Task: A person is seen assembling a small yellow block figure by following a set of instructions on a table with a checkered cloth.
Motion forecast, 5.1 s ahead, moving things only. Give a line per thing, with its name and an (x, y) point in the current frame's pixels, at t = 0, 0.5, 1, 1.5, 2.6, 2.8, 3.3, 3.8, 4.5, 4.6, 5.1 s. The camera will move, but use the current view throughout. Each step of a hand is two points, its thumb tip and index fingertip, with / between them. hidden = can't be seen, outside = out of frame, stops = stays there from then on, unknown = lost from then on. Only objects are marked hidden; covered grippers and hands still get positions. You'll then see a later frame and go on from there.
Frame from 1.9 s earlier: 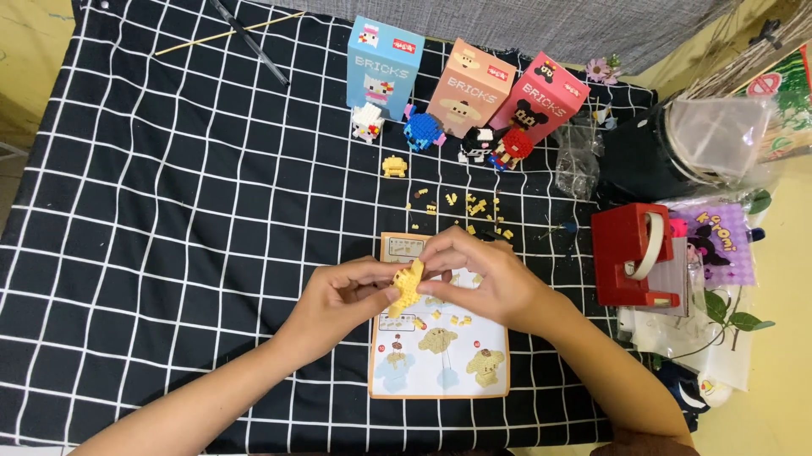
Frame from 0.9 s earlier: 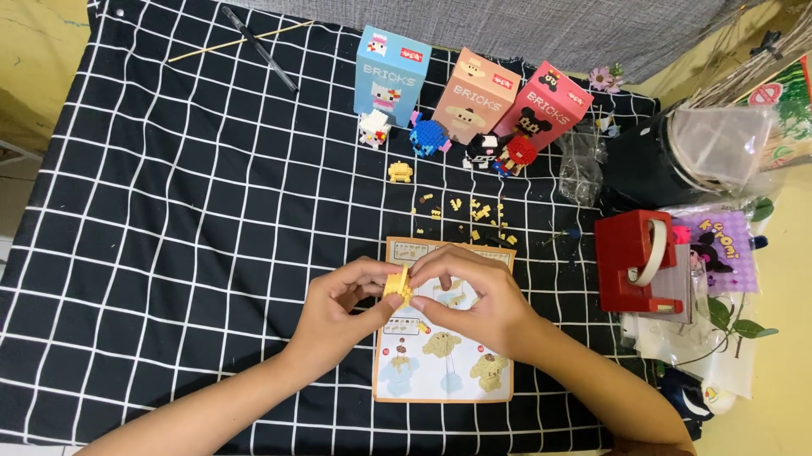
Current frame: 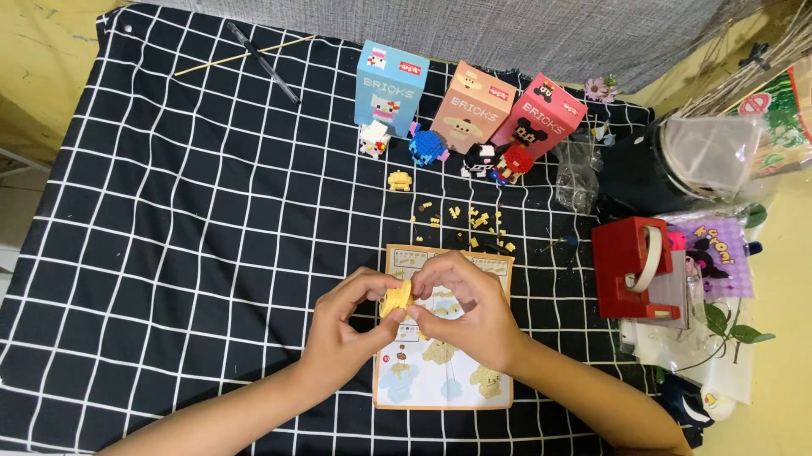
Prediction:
yellow block figure head with ears: (396, 299) (400, 295) (409, 320) (411, 323) (401, 312) (400, 314) (408, 326) (410, 327) (405, 325) (405, 328) (407, 338)
left hand: (402, 313)/(405, 287) (397, 311)/(398, 283) (404, 335)/(400, 305) (409, 339)/(402, 309) (404, 323)/(397, 302) (402, 324)/(397, 301) (400, 340)/(403, 305) (402, 340)/(405, 310) (405, 340)/(401, 302) (404, 341)/(400, 303) (409, 355)/(403, 317)
right hand: (407, 311)/(416, 288) (405, 316)/(405, 271) (408, 333)/(411, 302) (413, 335)/(408, 305) (405, 322)/(404, 301) (402, 324)/(404, 301) (411, 337)/(414, 308) (414, 339)/(412, 309) (410, 339)/(413, 311) (410, 346)/(410, 312) (411, 348)/(407, 320)

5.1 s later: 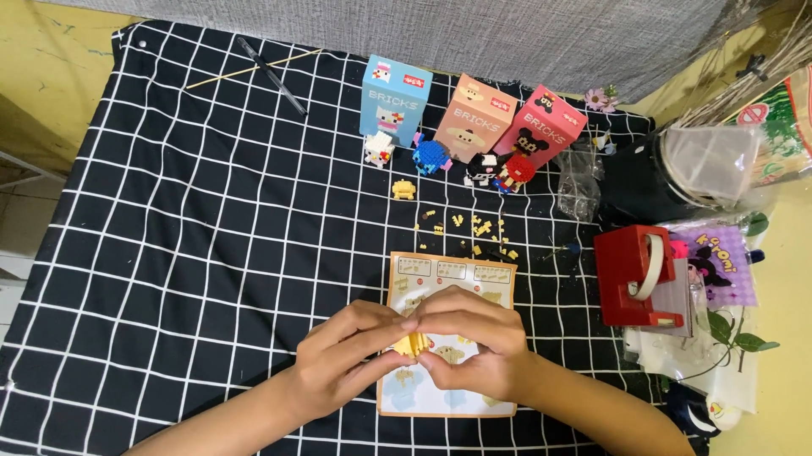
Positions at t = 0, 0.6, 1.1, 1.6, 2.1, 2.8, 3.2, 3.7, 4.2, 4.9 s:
yellow block figure head with ears: (410, 343) (409, 348) (410, 348) (408, 350) (409, 342) (409, 354) (404, 341) (399, 323) (400, 314) (398, 334)
left hand: (412, 361)/(406, 323) (412, 363)/(407, 329) (414, 364)/(407, 328) (411, 367)/(403, 329) (412, 361)/(407, 319) (411, 370)/(411, 328) (410, 356)/(420, 314) (406, 334)/(417, 295) (407, 323)/(421, 284) (400, 335)/(408, 319)
right hand: (414, 354)/(410, 326) (416, 357)/(408, 331) (417, 354)/(408, 331) (419, 361)/(408, 330) (415, 353)/(405, 323) (416, 374)/(417, 339) (415, 350)/(418, 325) (411, 329)/(412, 314) (412, 320)/(412, 311) (420, 348)/(419, 322)

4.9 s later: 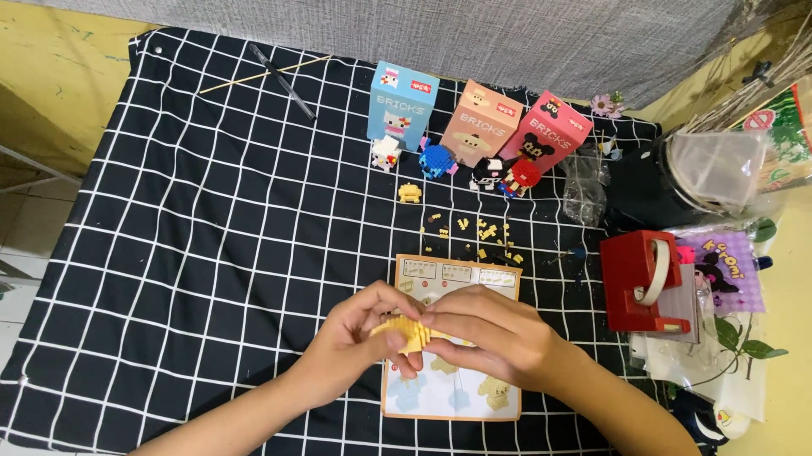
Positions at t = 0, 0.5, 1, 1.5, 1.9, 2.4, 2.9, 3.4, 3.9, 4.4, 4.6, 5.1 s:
yellow block figure head with ears: (403, 334) (406, 350) (410, 357) (411, 358) (407, 357) (407, 356) (406, 356) (415, 364) (411, 330) (436, 385) (439, 367) (441, 352)
left hand: (406, 336)/(414, 320) (422, 384)/(417, 339) (422, 388)/(420, 347) (425, 386)/(422, 350) (425, 389)/(415, 344) (423, 389)/(406, 346) (422, 390)/(407, 347) (422, 397)/(408, 347) (419, 349)/(419, 312) (435, 400)/(447, 390) (429, 388)/(442, 384) (428, 372)/(437, 365)
right hand: (425, 349)/(425, 323) (429, 360)/(429, 342) (436, 369)/(432, 351) (465, 382)/(434, 354) (442, 371)/(432, 349) (435, 366)/(426, 350) (428, 364)/(421, 347) (422, 376)/(428, 354) (509, 337)/(497, 351) (516, 340)/(517, 330) (525, 324)/(522, 313) (498, 348)/(495, 328)

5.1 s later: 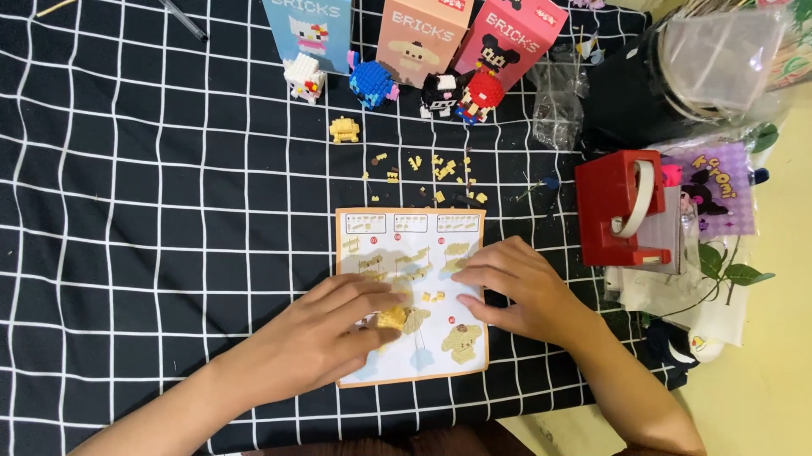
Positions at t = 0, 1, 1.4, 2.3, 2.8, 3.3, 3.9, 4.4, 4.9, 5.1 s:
yellow block figure head with ears: (392, 319) (401, 312) (392, 303) (371, 256) (424, 341) (418, 322) stops
left hand: (378, 343)/(387, 335) (395, 334)/(395, 312) (386, 325)/(391, 298) (360, 279)/(361, 243) (411, 355)/(429, 334) (404, 343)/(420, 312) (405, 342)/(419, 306) (402, 339)/(415, 317) stops
right hand: (461, 302)/(455, 282) (450, 319)/(429, 297) (448, 321)/(429, 305) (460, 286)/(441, 278) (474, 282)/(468, 258) (471, 282)/(468, 254) (471, 283)/(467, 253) (469, 288)/(463, 262) stops

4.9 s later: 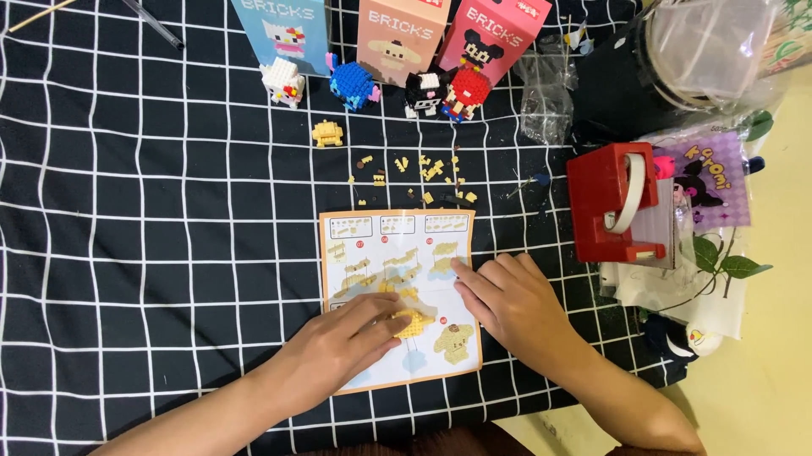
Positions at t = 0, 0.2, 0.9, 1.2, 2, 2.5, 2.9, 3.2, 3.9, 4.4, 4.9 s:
left hand: (389, 343)/(405, 322) (390, 344)/(405, 321) (394, 343)/(406, 317) (395, 344)/(406, 312) (399, 362)/(391, 314) (371, 307)/(378, 280) (376, 301)/(378, 279) (376, 302)/(376, 291) (392, 340)/(399, 317) (392, 339)/(391, 315) (395, 335)/(387, 318)
right hand: (460, 290)/(453, 260) (459, 292)/(448, 265) (456, 294)/(447, 265) (457, 294)/(447, 266) (428, 302)/(417, 293) (422, 307)/(417, 294) (424, 310)/(411, 298) (431, 309)/(416, 302) (436, 318)/(429, 310) (435, 320)/(431, 311) (421, 342)/(414, 333)

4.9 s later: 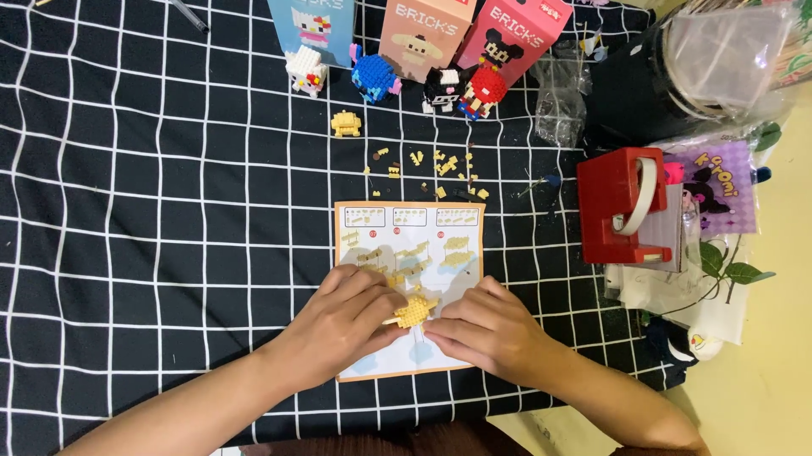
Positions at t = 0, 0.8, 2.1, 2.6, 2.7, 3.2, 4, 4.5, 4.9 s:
right hand: (430, 334)/(424, 324) (430, 351)/(421, 339) (440, 342)/(422, 328) (439, 340)/(422, 329) (438, 340)/(422, 329) (439, 342)/(421, 332) (432, 349)/(420, 342) stops

